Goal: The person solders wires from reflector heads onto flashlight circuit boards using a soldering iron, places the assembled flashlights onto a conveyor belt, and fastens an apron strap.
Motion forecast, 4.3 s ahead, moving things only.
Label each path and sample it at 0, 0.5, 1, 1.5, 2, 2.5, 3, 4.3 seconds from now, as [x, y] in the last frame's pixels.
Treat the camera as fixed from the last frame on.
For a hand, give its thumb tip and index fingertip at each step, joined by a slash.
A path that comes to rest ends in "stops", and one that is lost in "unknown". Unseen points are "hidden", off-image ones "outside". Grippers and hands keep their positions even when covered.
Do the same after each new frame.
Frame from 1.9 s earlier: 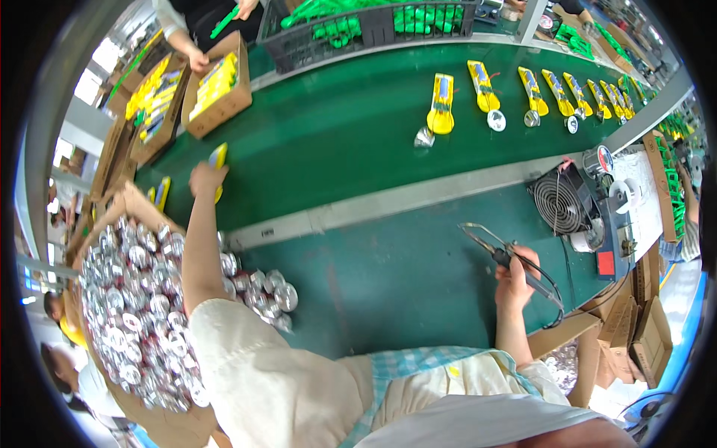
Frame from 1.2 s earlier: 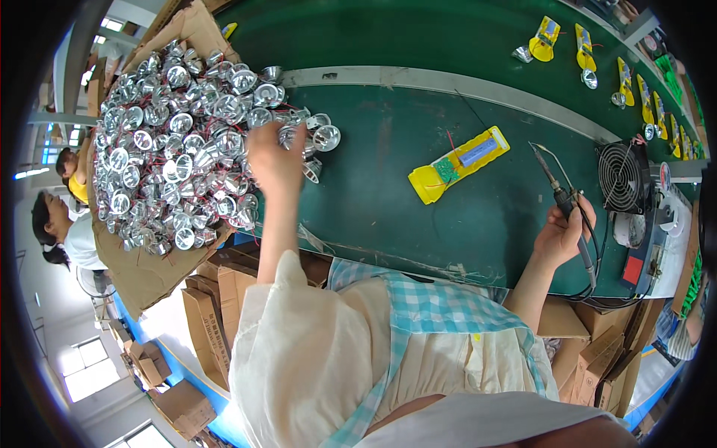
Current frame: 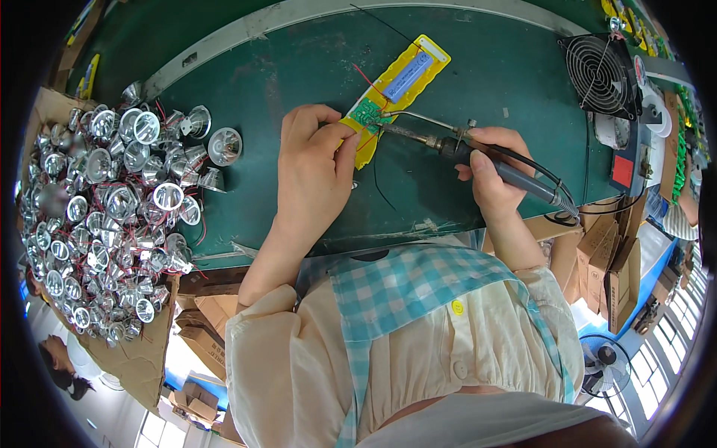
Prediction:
soldering iron: [462, 151] [454, 148] [459, 148] [464, 146] [451, 143] [448, 142] [463, 143] [511, 115]
right hand: [473, 156]/[479, 134] [465, 155]/[471, 133] [479, 153]/[482, 130] [481, 151]/[485, 131] [467, 150]/[472, 128] [461, 149]/[467, 128] [482, 150]/[485, 129] [526, 121]/[528, 111]

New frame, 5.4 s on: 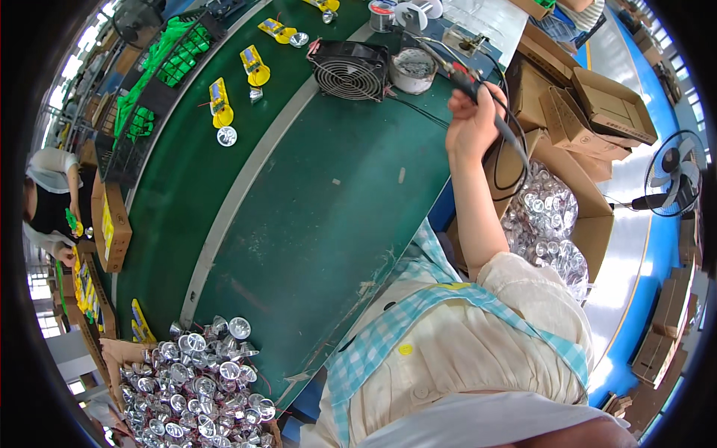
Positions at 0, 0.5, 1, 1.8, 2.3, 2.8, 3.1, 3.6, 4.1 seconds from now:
soldering iron: [468, 84] hidden hidden hidden hidden hidden [454, 87] stops
left hand: [279, 355]/[278, 351] [338, 399]/[337, 396] [391, 371]/[402, 362] [450, 358]/[472, 343] [440, 378]/[467, 369] [467, 318]/[462, 312] [465, 321]/[460, 308] [451, 315]/[450, 308] [452, 314]/[446, 308]
right hand: [479, 91]/[479, 84] [430, 46]/[439, 46] [428, 208]/[424, 212] [485, 321]/[476, 309] [484, 334]/[474, 323] [473, 326]/[470, 319] [476, 322]/[472, 312] [476, 317]/[468, 300] [477, 318]/[470, 300]

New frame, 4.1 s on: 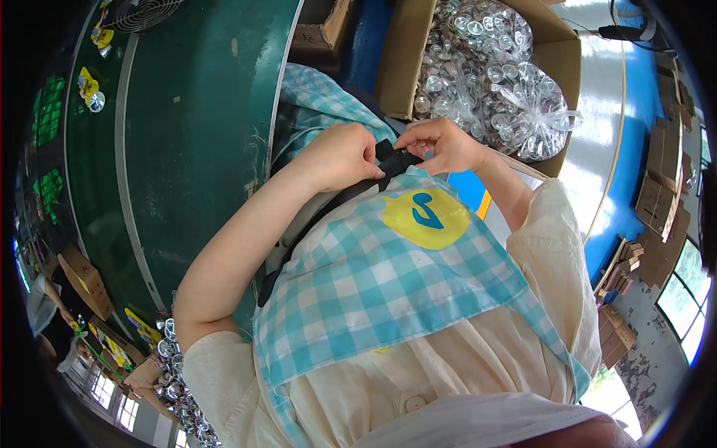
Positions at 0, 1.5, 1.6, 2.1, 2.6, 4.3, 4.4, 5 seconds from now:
left hand: [376, 176]/[365, 170] [421, 161]/[413, 173] [414, 153]/[410, 166] [382, 129]/[381, 141] [374, 138]/[374, 146] [375, 148]/[368, 152] [360, 170]/[375, 152] [297, 196]/[314, 171]
right hand: [420, 170]/[401, 150] [423, 184]/[419, 152] [418, 178]/[412, 147] [383, 148]/[372, 141] [391, 159]/[373, 147] [412, 180]/[397, 163] [418, 177]/[399, 157] [437, 172]/[416, 164]

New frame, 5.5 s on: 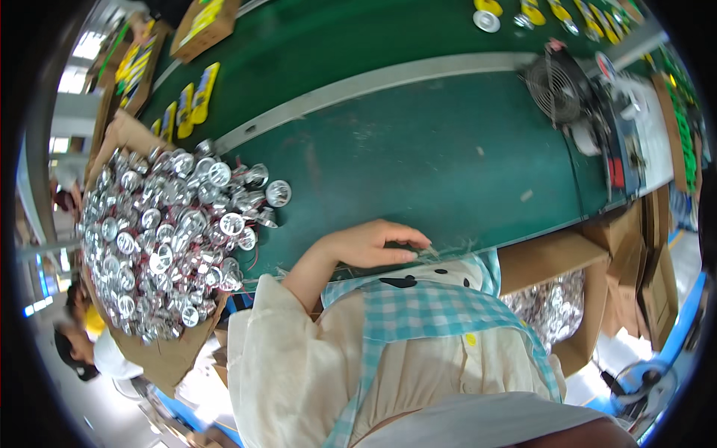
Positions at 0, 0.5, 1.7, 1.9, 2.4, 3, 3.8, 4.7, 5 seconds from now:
soldering iron: [611, 168] [611, 168] [618, 169] [593, 157] [486, 133] [448, 142] [452, 143] [463, 147] [457, 151]
yellow flashlight body: [204, 93] [210, 85] [411, 124] stops
silver reflector head with wires: [257, 176] [257, 176] [257, 176] [263, 167] [349, 150] hidden hidden [364, 153] hidden
left hand: [413, 261]/[429, 246] [212, 94]/[203, 91] [243, 165]/[228, 163] [250, 151]/[247, 147] [362, 145]/[361, 143] [384, 144]/[381, 141] unknown
right hand: [507, 316]/[507, 309] [515, 300]/[512, 309] [631, 216]/[633, 185] [611, 176]/[609, 162] [501, 137]/[509, 123] [462, 149]/[467, 133] [467, 151]/[471, 137] [478, 155]/[481, 138] [470, 160]/[475, 145]

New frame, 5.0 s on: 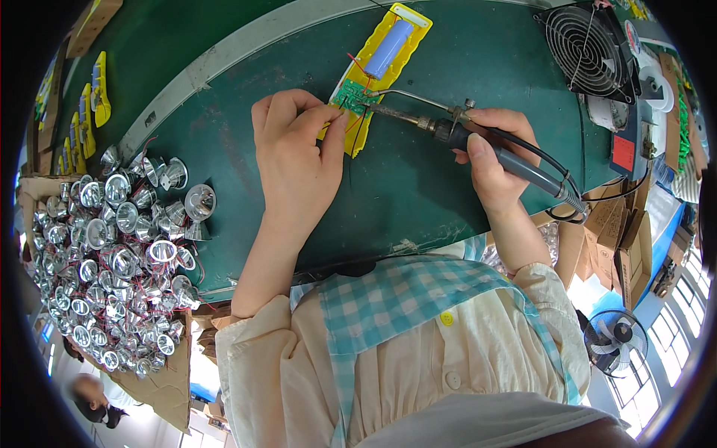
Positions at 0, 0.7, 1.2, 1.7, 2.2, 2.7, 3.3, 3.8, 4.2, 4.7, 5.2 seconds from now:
soldering iron: [454, 133] [465, 135] [489, 124] [512, 123] [515, 113] [524, 115] [476, 143] [423, 153] [408, 152] [415, 151] [418, 155]
yellow flashlight body: [376, 76] [376, 76] [376, 76] outside outside stops
yellow flashlight body: [100, 88] [100, 88] [100, 88] [100, 88] [108, 71] [343, 99] [346, 104] stops
silver reflector head with wires: hidden hidden hidden hidden hidden hidden [182, 208] [263, 187] [263, 186] hidden hidden
right hand: [471, 142]/[478, 118] [478, 143]/[486, 118] [509, 134]/[515, 111] [530, 130]/[536, 112] [542, 121]/[542, 101] [552, 124]/[553, 103] [500, 146]/[505, 120] [438, 157]/[447, 133] [421, 160]/[431, 134] [431, 158]/[440, 133] [430, 162]/[438, 134]

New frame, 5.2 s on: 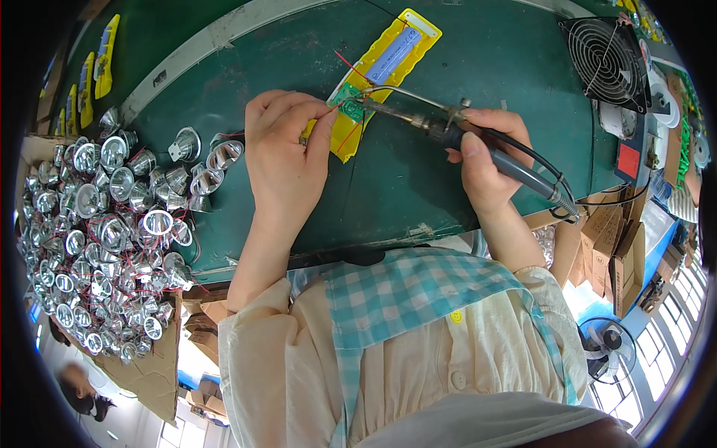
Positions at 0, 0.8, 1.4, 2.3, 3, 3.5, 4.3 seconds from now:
soldering iron: [450, 134] [452, 140] [450, 140] [505, 136] [525, 132] [540, 123] [471, 154]
yellow flashlight body: [375, 80] [375, 80] [375, 80] [374, 2] hidden hidden hidden
yellow flashlight body: [105, 56] [105, 56] [105, 56] [105, 56] [123, 21] [393, 83] [397, 93]
silver reflector head with wires: hidden hidden hidden [348, 124] outside hidden hidden
silver reflector head with wires: [225, 155] [225, 155] [225, 155] [225, 155] [225, 155] [225, 155] [343, 183]
left hand: [328, 118]/[324, 115] [331, 127]/[330, 120] [334, 126]/[334, 121] [347, 67]/[312, 50] [143, 33]/[116, 43] [370, 134]/[345, 88] [344, 130]/[339, 124]
right hand: [462, 142]/[472, 116] [471, 148]/[480, 124] [459, 149]/[469, 124] [526, 143]/[534, 121] [551, 146]/[549, 121] [567, 136]/[568, 112] [487, 163]/[499, 138]

